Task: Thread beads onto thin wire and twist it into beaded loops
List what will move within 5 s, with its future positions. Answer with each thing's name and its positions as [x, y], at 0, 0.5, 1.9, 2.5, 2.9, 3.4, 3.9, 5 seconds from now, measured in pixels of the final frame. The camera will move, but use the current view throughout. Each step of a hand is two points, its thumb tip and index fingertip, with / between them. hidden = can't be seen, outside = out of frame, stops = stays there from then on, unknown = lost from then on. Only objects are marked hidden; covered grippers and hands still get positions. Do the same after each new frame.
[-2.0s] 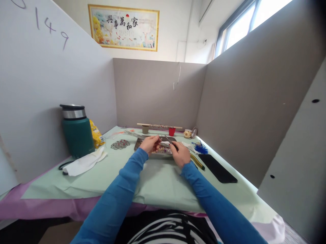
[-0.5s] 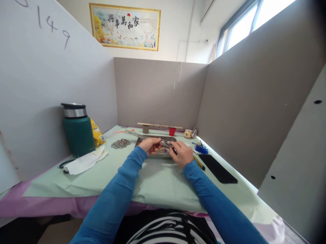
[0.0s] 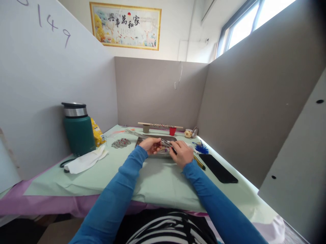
left hand: [161, 139]/[162, 144] [161, 140]/[162, 143] [161, 141]/[162, 143] [161, 140]/[162, 144] [164, 139]/[162, 143] [166, 138]/[163, 141] [164, 136]/[163, 139] [164, 139]/[164, 136]
right hand: [171, 147]/[170, 142] [171, 147]/[170, 142] [170, 148]/[170, 142] [169, 148]/[169, 144] [171, 146]/[169, 143] [173, 144]/[168, 146] [174, 143]/[166, 147] [169, 144]/[166, 148]

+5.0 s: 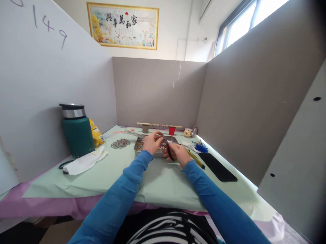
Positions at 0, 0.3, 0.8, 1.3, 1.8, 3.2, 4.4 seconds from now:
thin beaded wire piece: [164, 137] [165, 136] [169, 135] [172, 135] [173, 136] [166, 140] [168, 141]
left hand: [163, 138]/[163, 136] [165, 137]/[162, 134] [173, 151]/[172, 143] [174, 152]/[174, 144] [175, 153]/[174, 145] [168, 139]/[168, 140] [168, 142]/[169, 140]
right hand: [168, 144]/[165, 148] [168, 144]/[165, 144] [171, 142]/[168, 144] [173, 141]/[178, 149] [174, 142]/[184, 151] [167, 150]/[168, 156] [167, 150]/[171, 155]

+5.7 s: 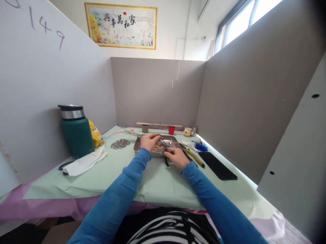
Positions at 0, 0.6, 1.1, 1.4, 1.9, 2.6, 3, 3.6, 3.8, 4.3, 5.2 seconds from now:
thin beaded wire piece: [161, 137] [163, 138] [164, 141] [165, 139] hidden hidden hidden [168, 141] [168, 140] stops
left hand: [160, 137]/[160, 135] [163, 138]/[163, 137] [163, 143]/[164, 142] [164, 142]/[164, 140] [172, 145]/[173, 144] [175, 158]/[177, 150] [174, 158]/[179, 149] [172, 146]/[172, 144] [173, 149]/[173, 148] [171, 143]/[171, 138] [171, 142]/[174, 140]
right hand: [165, 152]/[165, 157] [164, 149]/[165, 159] [164, 152]/[166, 160] [166, 151]/[167, 158] [168, 145]/[171, 153] [170, 147]/[173, 153] [171, 146]/[176, 153] [168, 150]/[173, 153] [167, 149]/[173, 153] [166, 149]/[170, 154] [173, 146]/[169, 151]

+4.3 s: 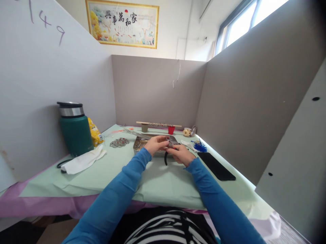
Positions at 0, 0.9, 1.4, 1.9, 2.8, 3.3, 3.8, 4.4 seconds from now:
right hand: [166, 149]/[170, 153] [173, 146]/[169, 150] [175, 143]/[165, 147] [175, 144]/[164, 148] [175, 152]/[162, 147] [173, 153]/[163, 146] [173, 152]/[162, 146] [171, 150]/[162, 146]

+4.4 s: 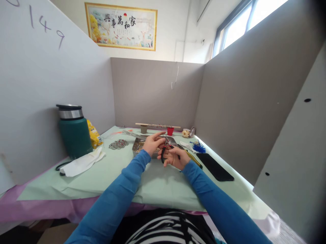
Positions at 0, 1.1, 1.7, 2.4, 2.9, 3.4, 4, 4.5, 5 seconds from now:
thin beaded wire piece: [165, 137] [165, 136] [165, 136] [163, 138] [160, 136] [158, 134] [162, 137] stops
left hand: [166, 139]/[166, 133] [166, 137]/[165, 132] [167, 140]/[166, 133] [164, 141]/[165, 132] [160, 136]/[162, 136] [159, 135]/[159, 134] [161, 138]/[162, 136] stops
right hand: [169, 151]/[161, 147] [171, 150]/[161, 147] [171, 153]/[161, 149] [167, 149]/[163, 155] [168, 148]/[161, 156] [167, 149]/[162, 154] [164, 148]/[161, 152] [164, 148]/[162, 152] [163, 149]/[164, 155]

